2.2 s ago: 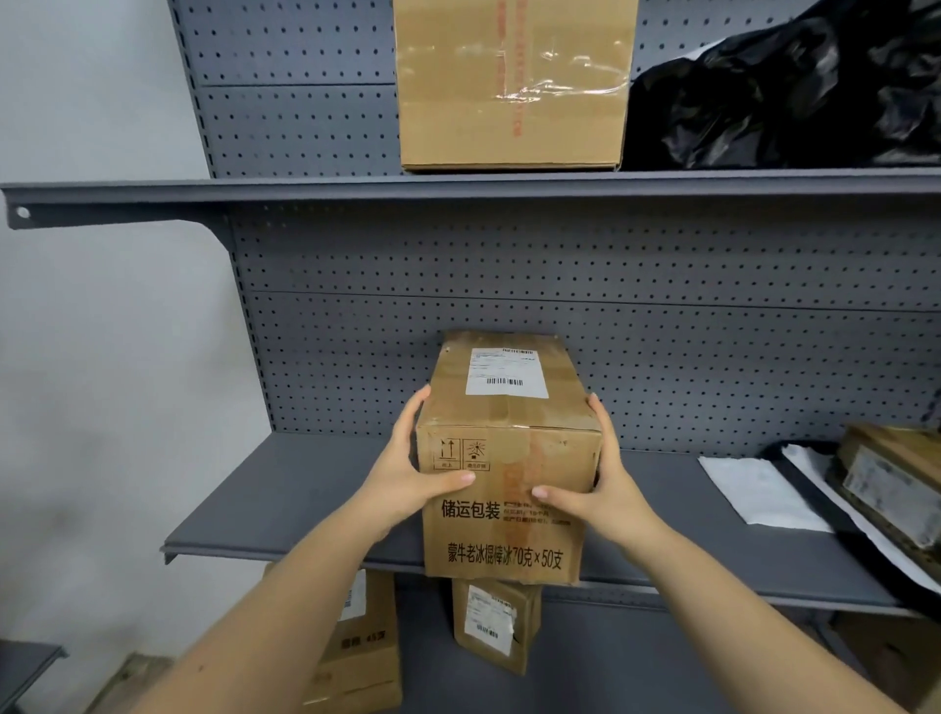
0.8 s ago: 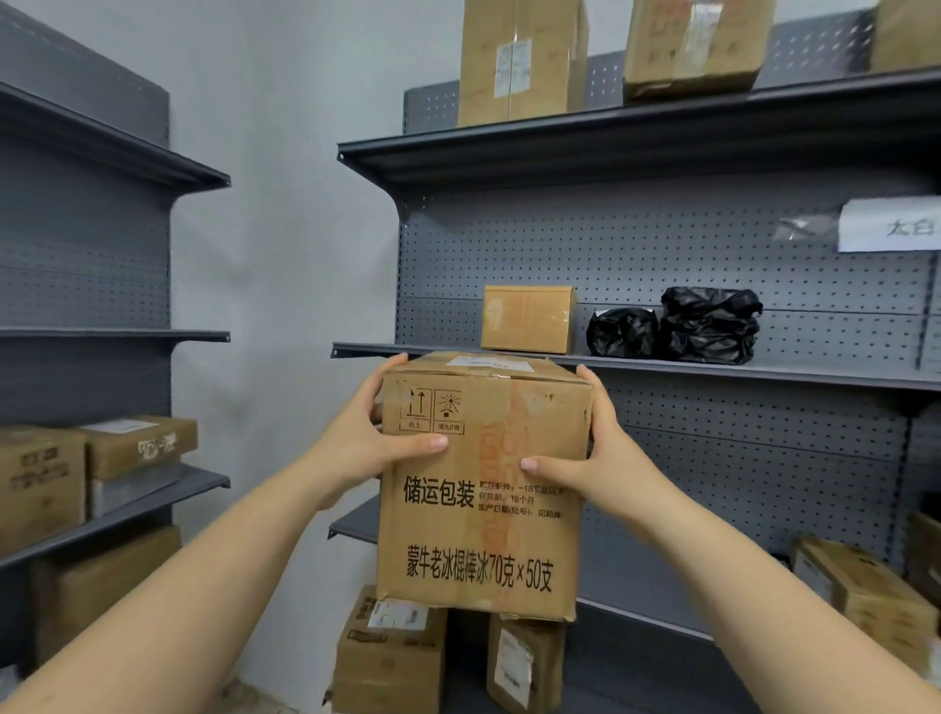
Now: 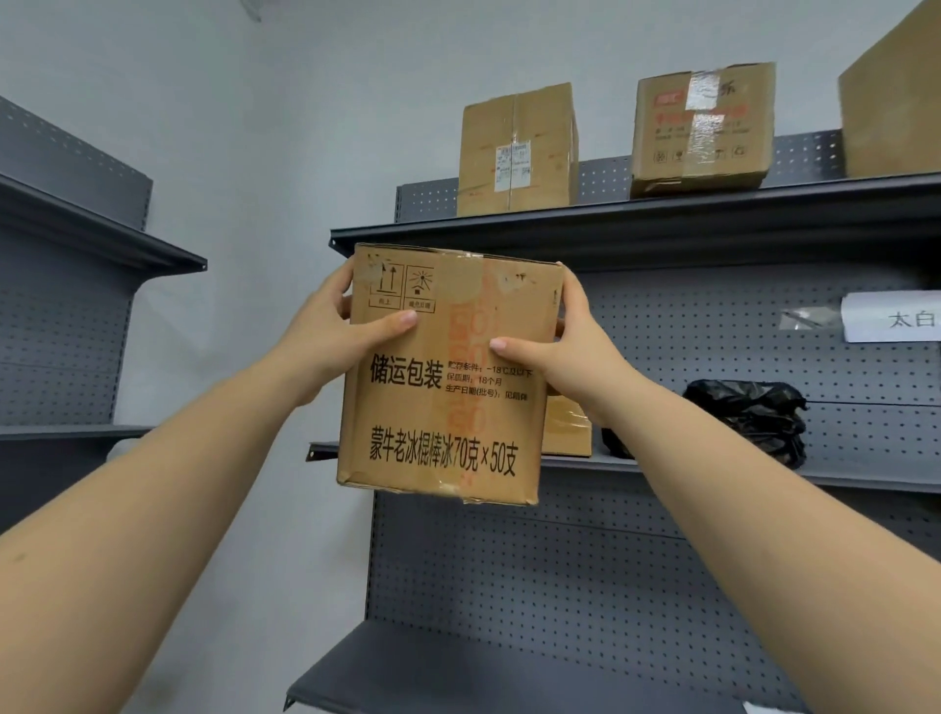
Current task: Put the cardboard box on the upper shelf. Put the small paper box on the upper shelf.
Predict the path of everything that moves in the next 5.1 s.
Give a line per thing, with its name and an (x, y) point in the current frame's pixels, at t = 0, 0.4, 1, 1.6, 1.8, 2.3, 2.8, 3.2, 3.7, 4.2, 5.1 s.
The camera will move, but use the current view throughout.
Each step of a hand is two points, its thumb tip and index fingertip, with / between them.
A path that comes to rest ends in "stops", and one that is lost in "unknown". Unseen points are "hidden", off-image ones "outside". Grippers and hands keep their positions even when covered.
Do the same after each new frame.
tall cardboard box with black print and shipping label: (448, 375) (383, 363) (425, 390) (441, 390) (430, 388) (644, 382) stops
left hand: (420, 309)/(394, 260) (356, 311)/(345, 278) (396, 357)/(391, 334) (413, 371)/(395, 333) (412, 371)/(385, 328) (481, 440)/(462, 388) (797, 546)/(748, 459) outside outside outside outside
right hand: (491, 339)/(552, 260) (411, 335)/(461, 279) (432, 364)/(472, 318) (449, 374)/(487, 331) (445, 383)/(482, 339) (506, 453)/(537, 396) (862, 593)/(890, 503) outside outside outside outside

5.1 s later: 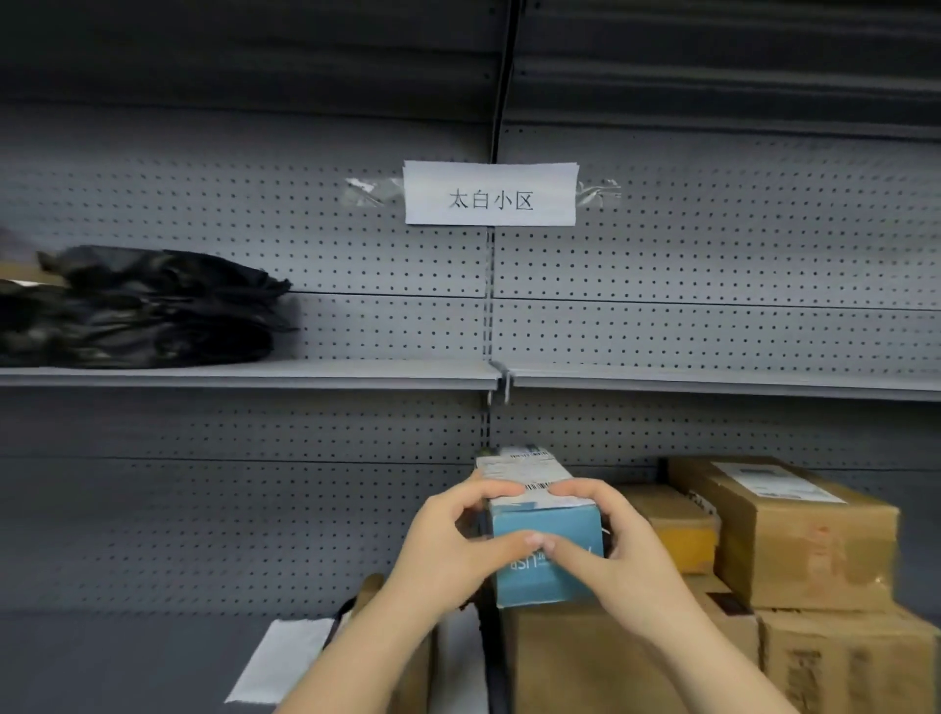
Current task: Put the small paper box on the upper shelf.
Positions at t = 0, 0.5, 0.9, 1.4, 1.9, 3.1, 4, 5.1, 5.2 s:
small light blue box: (538, 530) (367, 492) (294, 313) (271, 330) (256, 335) (245, 327) stops
flat black box: hidden hidden hidden hidden hidden (565, 545) (576, 545) (384, 495) (363, 437)
left hand: (544, 544)/(527, 492) (194, 520)/(235, 428) (201, 252)/(193, 222) (221, 295)/(217, 272) (221, 308)/(214, 268) (531, 589)/(518, 516) (568, 572)/(553, 522) (213, 581)/(200, 452) (176, 499)/(165, 375)
right hand: (538, 543)/(550, 489) (241, 521)/(270, 427) (212, 255)/(245, 217) (233, 297)/(258, 269) (229, 331)/(264, 269) (570, 581)/(586, 519) (603, 582)/(609, 526) (438, 617)/(406, 459) (414, 537)/(381, 380)

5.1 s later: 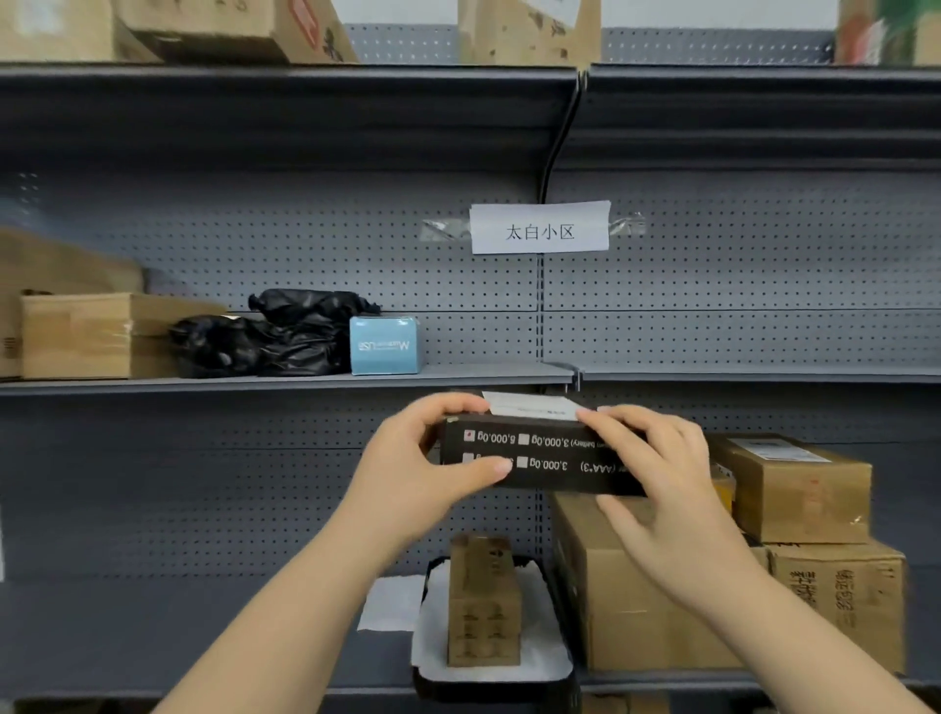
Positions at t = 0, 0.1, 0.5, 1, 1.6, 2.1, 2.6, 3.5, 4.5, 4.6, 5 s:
flat black box: (538, 445) (526, 411) (488, 361) (467, 356) (475, 355) stops
small yellow-taped box: (720, 487) (720, 487) (720, 487) (720, 487) (720, 487) (720, 487) (700, 474) (676, 478) (506, 313) (492, 287) (467, 307)
left hand: (507, 468)/(492, 411) (495, 430)/(477, 376) (467, 368)/(456, 333) (446, 354)/(434, 324) (512, 401)/(505, 364) (641, 521)/(636, 487) (699, 488)/(681, 461) (673, 497)/(667, 464) (490, 301)/(480, 260) (480, 275)/(467, 236) (460, 294)/(448, 269)
right hand: (594, 497)/(582, 414) (581, 455)/(568, 376) (529, 379)/(517, 326) (498, 357)/(495, 318) (536, 418)/(537, 372) (660, 517)/(658, 483) (684, 511)/(696, 467) (669, 513)/(685, 467) (497, 333)/(522, 263) (483, 305)/(506, 238) (467, 316)/(481, 266)

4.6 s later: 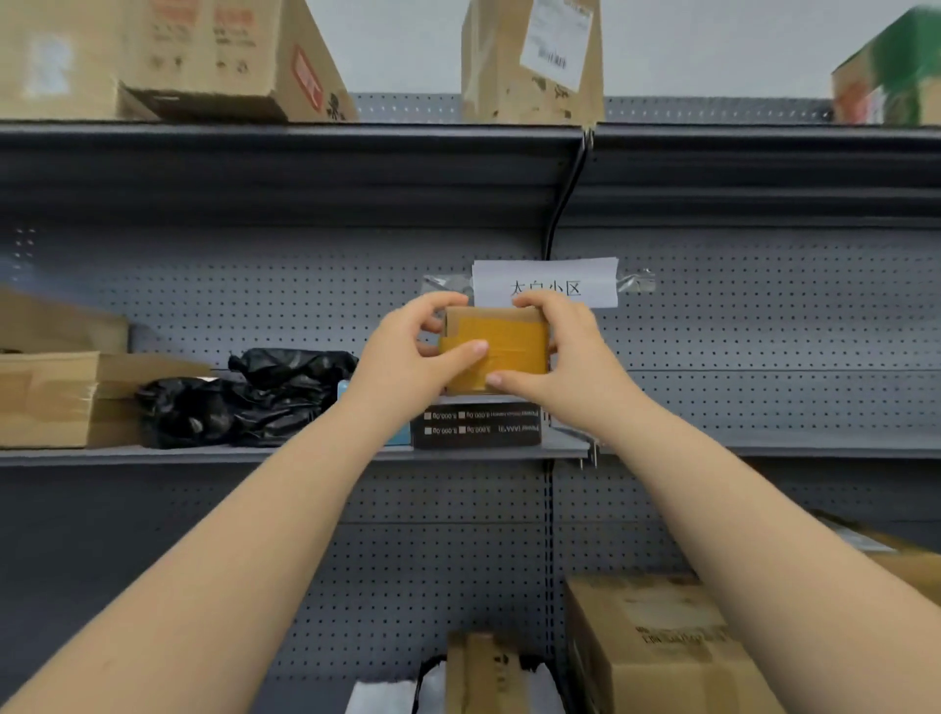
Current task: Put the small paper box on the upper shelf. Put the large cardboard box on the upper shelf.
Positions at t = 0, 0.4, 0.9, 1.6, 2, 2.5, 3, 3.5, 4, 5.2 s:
small yellow-taped box: (496, 350) (468, 370) (466, 370) (452, 366) stops
large wide cardboard box: (662, 648) (662, 648) (662, 648) (662, 648) (710, 697) (703, 705) outside (699, 710) (764, 705) (675, 363)
left hand: (481, 339)/(467, 295) (460, 357)/(446, 329) (455, 379)/(457, 332) outside/(668, 646) (688, 700)/(641, 640) (679, 683)/(632, 642) outside/(603, 641) (688, 685)/(634, 636) (742, 679)/(659, 587) (669, 274)/(608, 236)
right hand: (485, 374)/(511, 297) (467, 382)/(483, 326) (490, 403)/(512, 336) outside/(763, 656) (788, 703)/(800, 646) (794, 699)/(798, 644) outside/(810, 659) outside/(822, 639) outside (849, 313)/(887, 239)

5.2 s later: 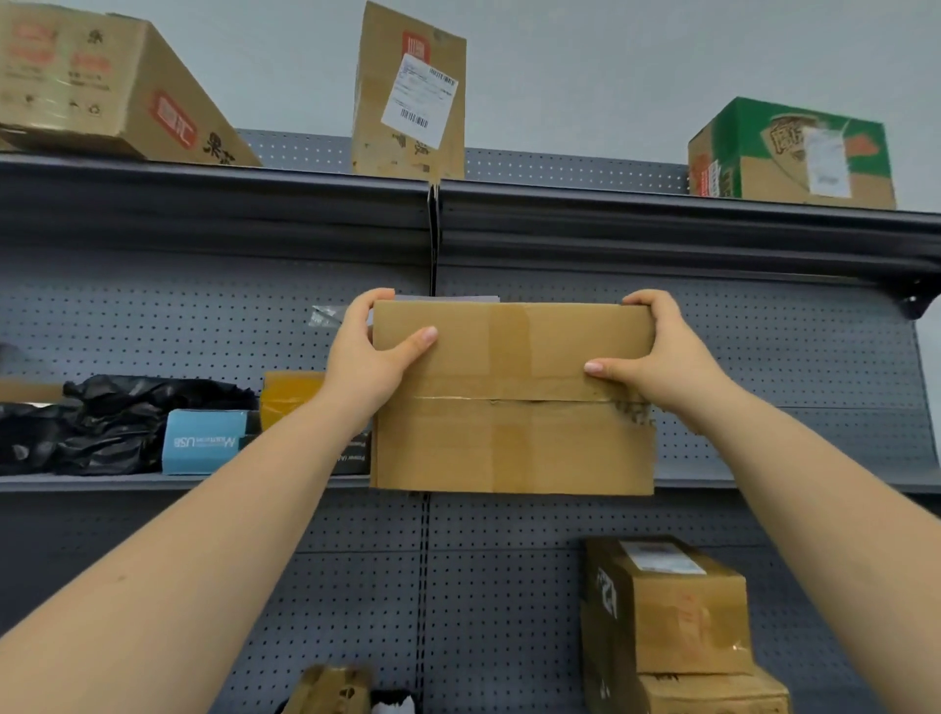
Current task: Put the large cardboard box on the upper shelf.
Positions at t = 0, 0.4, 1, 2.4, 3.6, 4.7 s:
large wide cardboard box: (512, 397) (488, 403) (483, 403) (432, 391) stops
cardboard box with red-printed tape: (672, 605) (672, 605) (672, 605) (684, 601) (737, 642) (676, 392)
left hand: (432, 321)/(391, 285) (434, 343)/(400, 312) (454, 375)/(403, 318) (699, 628)/(622, 559) (787, 711)/(663, 575) (709, 418)/(633, 328)
right hand: (586, 361)/(624, 298) (550, 369)/(578, 326) (537, 409)/(577, 340) (717, 621)/(734, 551) (820, 711)/(816, 604) (744, 419)/(774, 333)

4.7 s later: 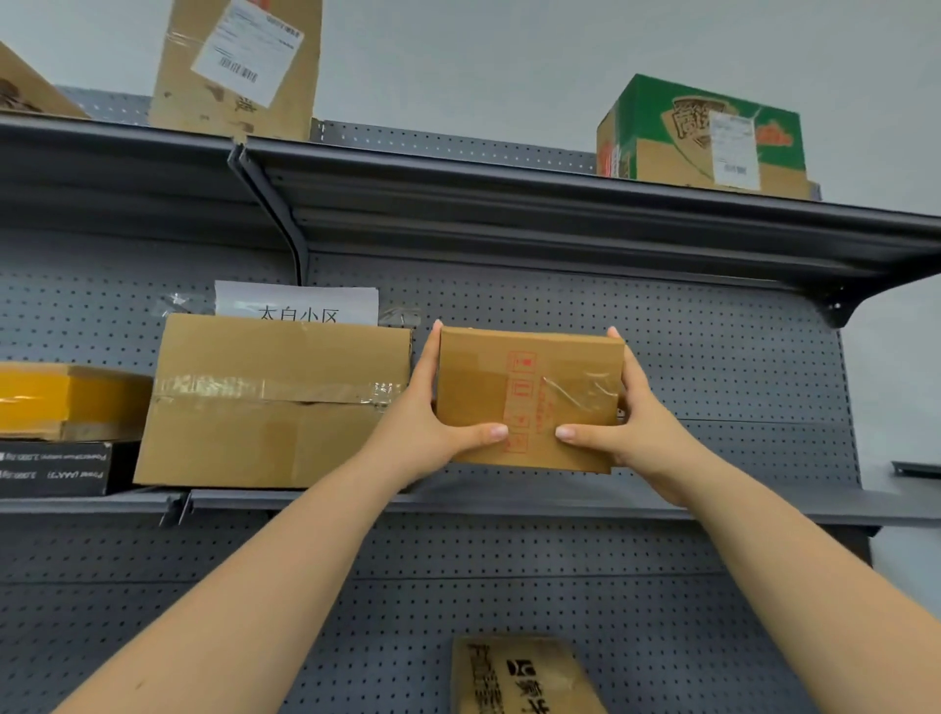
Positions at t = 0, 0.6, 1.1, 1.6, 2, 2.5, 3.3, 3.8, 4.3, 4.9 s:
cardboard box with red-printed tape: (529, 399) (496, 440) (497, 438) (487, 427) stops
cardboard box with black logo and lettering: (522, 679) (522, 679) (522, 679) (522, 679) (522, 679) outside outside outside (823, 404) (771, 371)
left hand: (510, 431)/(436, 317) (493, 465)/(434, 396) (490, 490)/(437, 397) (507, 713)/(458, 582) outside/(487, 680) outside/(488, 712) outside/(486, 611) (637, 575)/(549, 453) (756, 306)/(659, 252) (726, 312)/(688, 261)
right hand: (555, 433)/(609, 327) (521, 460)/(555, 389) (540, 502)/(576, 415) outside/(598, 596) outside/(613, 683) outside/(596, 706) outside/(664, 624) (867, 630)/(833, 428) (904, 316)/(903, 262) (831, 325)/(846, 279)

